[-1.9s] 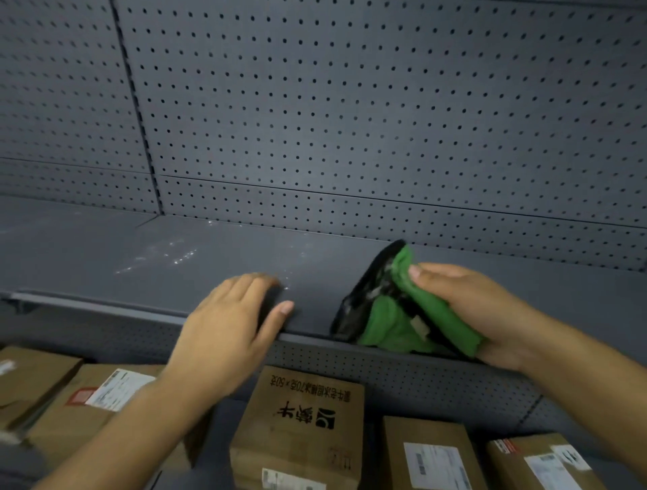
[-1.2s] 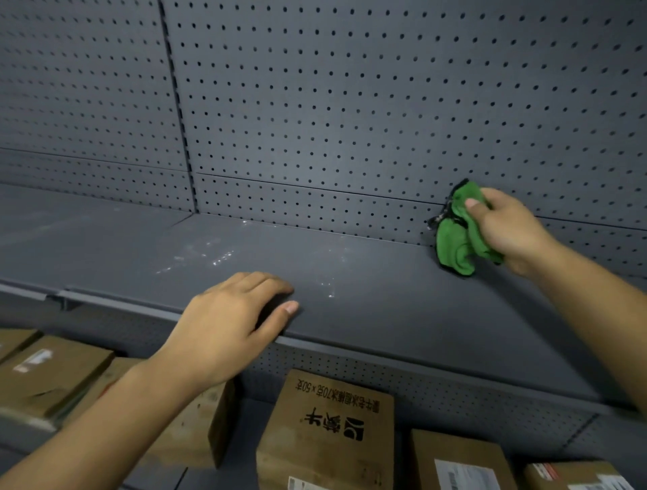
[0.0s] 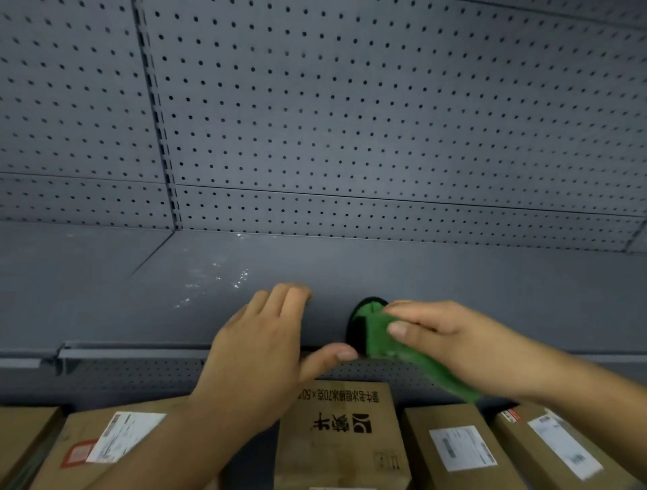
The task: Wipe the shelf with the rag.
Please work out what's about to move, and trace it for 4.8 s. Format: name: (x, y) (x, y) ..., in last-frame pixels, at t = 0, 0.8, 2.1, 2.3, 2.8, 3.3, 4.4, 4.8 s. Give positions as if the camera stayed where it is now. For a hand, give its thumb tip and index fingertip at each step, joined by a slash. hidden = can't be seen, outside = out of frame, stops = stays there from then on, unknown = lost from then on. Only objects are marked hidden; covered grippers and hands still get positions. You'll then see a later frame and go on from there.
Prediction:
green rag with black trim: (392, 341) (385, 234) (222, 270) (204, 306) (218, 327) (309, 225) (138, 286) (123, 332)
left hand: (350, 336)/(306, 307) (194, 310)/(187, 300) (197, 313)/(168, 270) (205, 326)/(169, 274) (99, 332)/(130, 286) (27, 318)/(77, 298) (35, 316)/(66, 297) (30, 336)/(73, 298)
right hand: (388, 326)/(373, 344) (387, 212)/(379, 220) (219, 259)/(211, 262) (204, 294)/(192, 291) (210, 304)/(195, 313) (318, 204)/(305, 196) (137, 271)/(116, 268) (119, 312)/(97, 312)

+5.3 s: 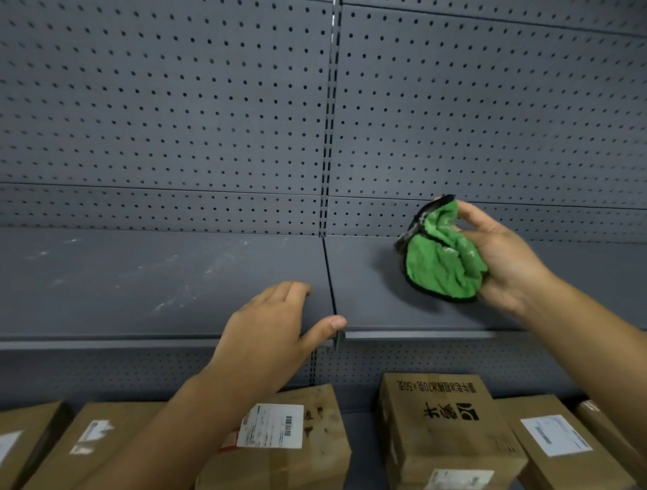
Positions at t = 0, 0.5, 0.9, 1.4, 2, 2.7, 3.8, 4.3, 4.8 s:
green rag with black trim: (442, 253) (411, 231) (364, 236) (286, 255) (295, 348) (319, 242) (152, 306) (137, 351) (277, 269)
left hand: (345, 316)/(315, 285) (305, 304)/(288, 299) (302, 303)/(288, 295) (254, 304)/(247, 301) (244, 317)/(227, 295) (85, 298)/(110, 293) (75, 293)/(91, 284) (75, 295)/(87, 287) (81, 298)/(91, 288)
right hand: (445, 231)/(434, 204) (425, 218)/(404, 211) (372, 232)/(364, 233) (293, 253)/(283, 248) (292, 322)/(264, 319) (322, 223)/(311, 224) (144, 286)/(135, 282) (137, 304)/(105, 300) (290, 247)/(260, 240)

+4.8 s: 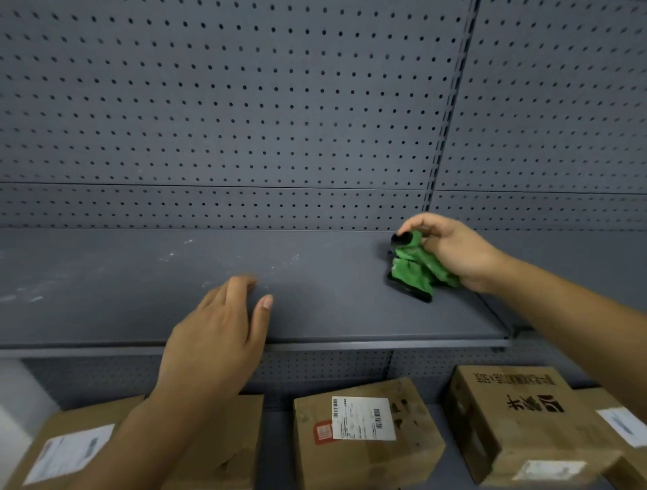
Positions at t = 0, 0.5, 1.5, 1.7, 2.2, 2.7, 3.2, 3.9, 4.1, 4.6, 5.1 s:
green rag with black trim: (417, 267) (412, 252) (279, 260) (244, 291) (328, 291) (412, 259) (255, 302) (359, 247) (356, 234) (279, 230) (183, 285)
left hand: (267, 300)/(255, 289) (271, 305)/(254, 290) (200, 309)/(194, 306) (193, 309)/(190, 306) (191, 308)/(196, 306) (192, 316)/(193, 306) (183, 312)/(196, 300) (101, 313)/(122, 302) (95, 311)/(110, 314) stops
right hand: (427, 245)/(399, 238) (409, 255)/(409, 232) (286, 265)/(276, 249) (251, 293)/(234, 273) (342, 281)/(320, 257) (417, 254)/(411, 234) (266, 296)/(245, 260) (364, 228)/(351, 202) (361, 225)/(357, 203) (284, 224)/(278, 209) (188, 276)/(167, 255)

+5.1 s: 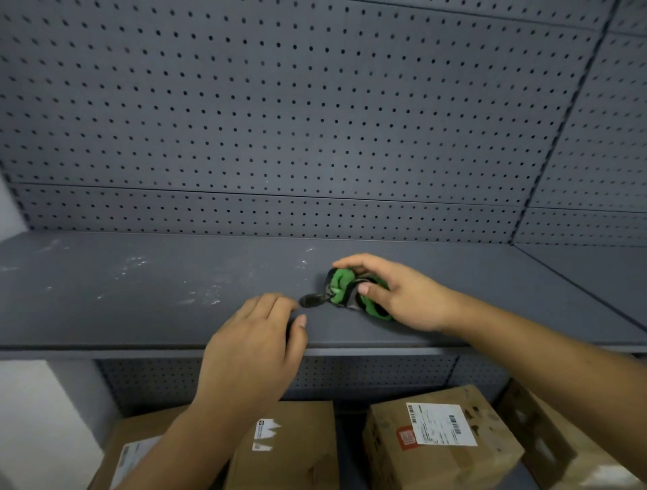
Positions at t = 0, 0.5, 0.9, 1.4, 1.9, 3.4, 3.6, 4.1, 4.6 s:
green rag with black trim: (354, 292) (428, 317) (453, 240) (410, 233) (290, 250) (242, 299) (261, 288) (315, 233) (263, 235)
left hand: (297, 318)/(293, 318) (297, 318)/(291, 320) (297, 318)/(294, 319) (255, 319)/(251, 310) (145, 322)/(153, 315) (133, 322)/(144, 321) (135, 322)/(143, 320) stops
right hand: (359, 283)/(336, 264) (436, 299)/(408, 276) (465, 224)/(443, 211) (404, 243)/(405, 232) (293, 249)/(283, 241) (211, 309)/(245, 268) (259, 282)/(271, 270) (328, 227)/(325, 216) (264, 239)/(262, 236)

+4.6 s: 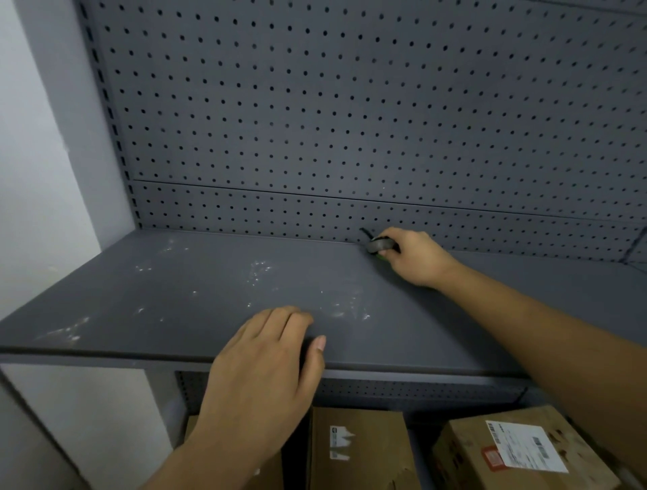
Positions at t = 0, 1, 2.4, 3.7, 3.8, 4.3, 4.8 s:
green rag with black trim: (381, 245) (351, 364) (349, 241) (165, 381) (176, 377) (262, 245) (246, 276)
left hand: (317, 336)/(313, 333) (272, 351)/(264, 354) (202, 346)/(200, 344) (51, 322)/(67, 322) (48, 316)/(62, 310) (47, 316)/(60, 318) (30, 318)/(55, 320)
right hand: (384, 249)/(378, 246) (351, 357)/(333, 352) (353, 229)/(352, 230) (170, 349)/(152, 350) (184, 336)/(164, 335) (281, 203)/(267, 190) (249, 239)/(256, 224)

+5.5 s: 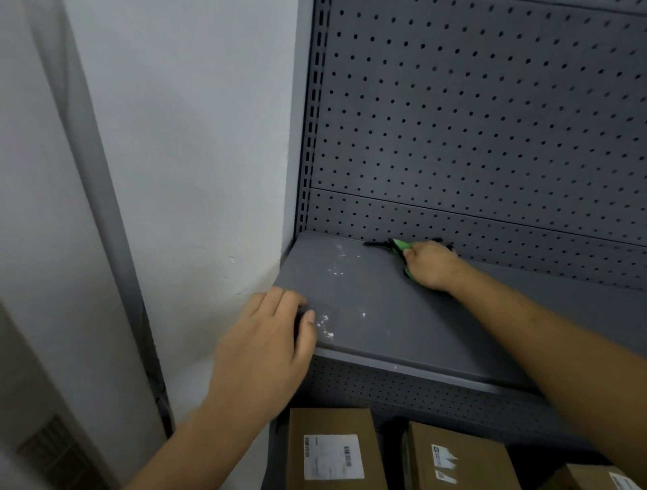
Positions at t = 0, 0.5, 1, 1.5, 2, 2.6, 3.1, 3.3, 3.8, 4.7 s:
green rag with black trim: (403, 253) (320, 245) (286, 283) (321, 326) (449, 346) (311, 310) (415, 338) (477, 318) (353, 247) (363, 327)
left hand: (306, 311)/(304, 316) (303, 310)/(297, 312) (279, 304)/(270, 292) (296, 299)/(286, 284) (286, 291)/(287, 301) (275, 288)/(282, 305) (270, 296)/(279, 297) (248, 307)/(257, 305) (199, 351)/(203, 341) (230, 334)/(241, 324)
right hand: (408, 249)/(412, 261) (313, 242)/(325, 240) (271, 300)/(267, 269) (330, 364)/(307, 311) (460, 389)/(436, 334) (294, 343)/(294, 292) (421, 366)/(393, 316) (479, 333)/(454, 299) (348, 245)/(348, 251) (382, 284)/(350, 286)

